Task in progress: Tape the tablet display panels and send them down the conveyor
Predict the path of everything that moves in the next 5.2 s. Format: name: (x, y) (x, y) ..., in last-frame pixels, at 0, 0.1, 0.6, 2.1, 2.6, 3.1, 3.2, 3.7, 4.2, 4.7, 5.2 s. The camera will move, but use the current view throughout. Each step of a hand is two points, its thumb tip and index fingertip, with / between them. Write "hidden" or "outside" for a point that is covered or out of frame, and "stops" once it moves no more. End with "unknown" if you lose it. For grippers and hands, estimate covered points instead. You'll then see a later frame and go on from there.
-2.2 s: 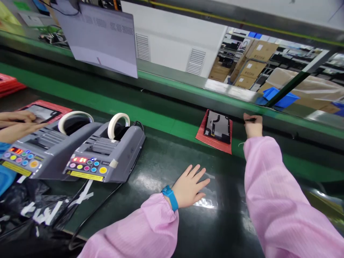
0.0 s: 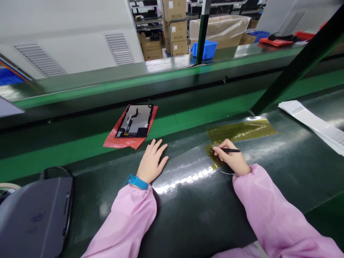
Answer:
black tweezers: (227, 150) (227, 149) (227, 150) (223, 150) (222, 150) (222, 151) (222, 151) (206, 159) (197, 148) (195, 150) (197, 149)
white tape strip: outside outside outside outside outside (73, 255) (114, 197) (140, 147) (144, 149) stops
small yellow tape piece: (210, 150) (209, 149) (209, 150) (203, 153) (202, 153) (201, 153) (201, 153) (187, 154) (178, 147) (177, 152) (179, 150)
left hand: (165, 156)/(165, 145) (169, 159)/(170, 147) (173, 163)/(170, 147) (125, 191)/(129, 185) outside outside (103, 224)/(110, 212) (144, 161)/(143, 155) (144, 162)/(145, 157) (144, 162)/(145, 157) (147, 166)/(145, 159)

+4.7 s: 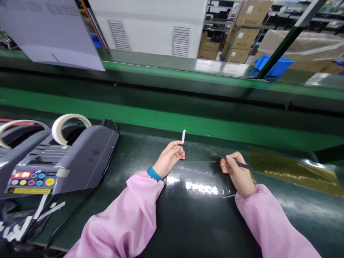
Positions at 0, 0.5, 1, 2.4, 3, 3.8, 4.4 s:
black tweezers: (235, 161) (238, 161) (238, 161) (237, 162) (236, 161) (235, 167) (205, 184)
left hand: (181, 148)/(182, 143) (182, 153)/(181, 145) (183, 152)/(182, 145) (187, 152)/(185, 147) stops
right hand: (227, 157)/(229, 160) (231, 155)/(232, 160) (231, 155)/(232, 160) (230, 156)/(230, 159) (229, 156)/(230, 159) (226, 161)/(221, 159) (196, 187)/(194, 187)

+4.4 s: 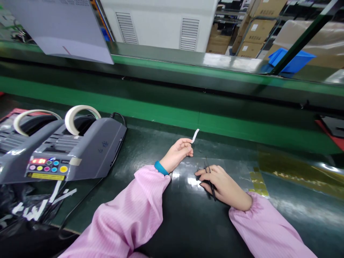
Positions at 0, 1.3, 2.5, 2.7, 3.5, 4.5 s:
black tweezers: (211, 181) (216, 178) (218, 179) (219, 179) (222, 177) (218, 181)
right hand: (202, 183)/(199, 182) (208, 176)/(204, 172) (213, 175)/(205, 176) (213, 175)/(206, 175) (216, 170)/(211, 171) (214, 175)/(206, 174)

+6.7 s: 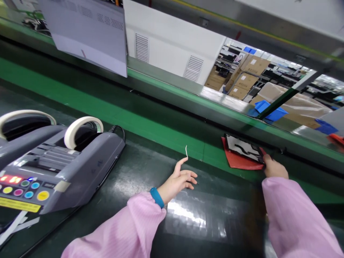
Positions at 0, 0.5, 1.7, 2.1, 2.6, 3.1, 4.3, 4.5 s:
black tweezers: hidden (260, 161) (313, 231) (259, 232) (276, 255) (257, 247) (244, 255) (244, 256)
tablet display panel: hidden (229, 143) (251, 188) (217, 192) (211, 194) stops
red bubble wrap sleeve: hidden (221, 146) (202, 191) (210, 196) stops
white tape strip: (187, 151) (181, 151) (180, 153) (165, 148) (224, 223) (231, 214) stops
small yellow tape piece: hidden (274, 148) hidden hidden (238, 229) (220, 221) (210, 229) (210, 229)
left hand: (193, 176)/(188, 159) (199, 185)/(184, 155) (201, 191)/(194, 166) (188, 179)/(172, 154) (203, 222)/(221, 203) (202, 221)/(226, 210) (202, 217)/(225, 204) (203, 217)/(224, 209)

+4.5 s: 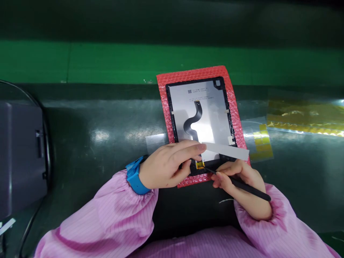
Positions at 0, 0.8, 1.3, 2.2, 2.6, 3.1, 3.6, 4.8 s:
black tweezers: (239, 184) (249, 187) (274, 180) (240, 146) (220, 134) (204, 127) (208, 123) (243, 100)
tablet display panel: (200, 123) (200, 123) (200, 123) (200, 123) (200, 123) (200, 123) (200, 123) (200, 134)
red bubble wrap sleeve: (200, 125) (200, 125) (200, 125) (200, 125) (200, 125) (200, 125) (200, 125) (200, 136)
white tape strip: (227, 151) (238, 180) (237, 168) (201, 147) (192, 141) (190, 139) (190, 139) (193, 130)
left hand: (187, 162)/(212, 150) (187, 170)/(220, 169) (187, 170)/(220, 168) (197, 173)/(199, 161) (196, 172)/(199, 161) (194, 169)/(198, 160) (194, 168)/(200, 160) (195, 172)/(202, 160)
right hand: (216, 175)/(225, 182) (214, 175)/(225, 183) (233, 181)/(254, 178) (205, 154)/(228, 141) (191, 145)/(210, 134) (181, 137)/(195, 127) (183, 137)/(199, 125) (221, 100)/(246, 94)

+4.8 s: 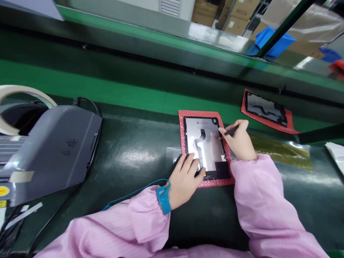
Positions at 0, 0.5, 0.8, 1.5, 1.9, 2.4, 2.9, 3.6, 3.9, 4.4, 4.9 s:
black tweezers: (231, 130) (235, 141) (233, 105) (248, 117) (245, 107) (303, 145) (269, 184) (270, 182) (269, 185) (236, 188) (231, 186)
tablet display panel: (206, 148) (206, 143) (204, 97) (197, 84) stops
red bubble wrap sleeve: (206, 149) (205, 146) (203, 111) (198, 89) stops
tablet display panel: (266, 109) (266, 109) (266, 109) (247, 103) (236, 94) (214, 132) (209, 148) (204, 147) stops
red bubble wrap sleeve: (268, 113) (268, 113) (268, 113) (249, 108) (232, 97) (210, 144) (201, 156) (196, 154) stops
small yellow tape piece: (204, 174) (200, 146) (197, 125) (191, 98) stops
small yellow tape piece: hidden hidden hidden hidden hidden hidden (242, 171) (243, 170) (240, 173) (205, 176) (203, 175)
left hand: (200, 180)/(206, 169) (206, 197)/(215, 176) (204, 204)/(212, 180) (203, 199)/(212, 180) (213, 173)/(221, 158) (209, 144)/(198, 129) (191, 168)/(185, 145) (216, 203)/(220, 186) (215, 204)/(219, 188) (209, 208)/(211, 191) (210, 209)/(211, 193)
right hand: (218, 129)/(232, 128) (219, 139)/(231, 137) (219, 102)/(229, 103) (248, 120)/(244, 116) (242, 110)/(241, 108) (311, 137)/(278, 141) (256, 178)/(254, 177) (253, 172)/(254, 178) (257, 177)/(259, 183) (220, 181)/(223, 185) (214, 179)/(217, 182)

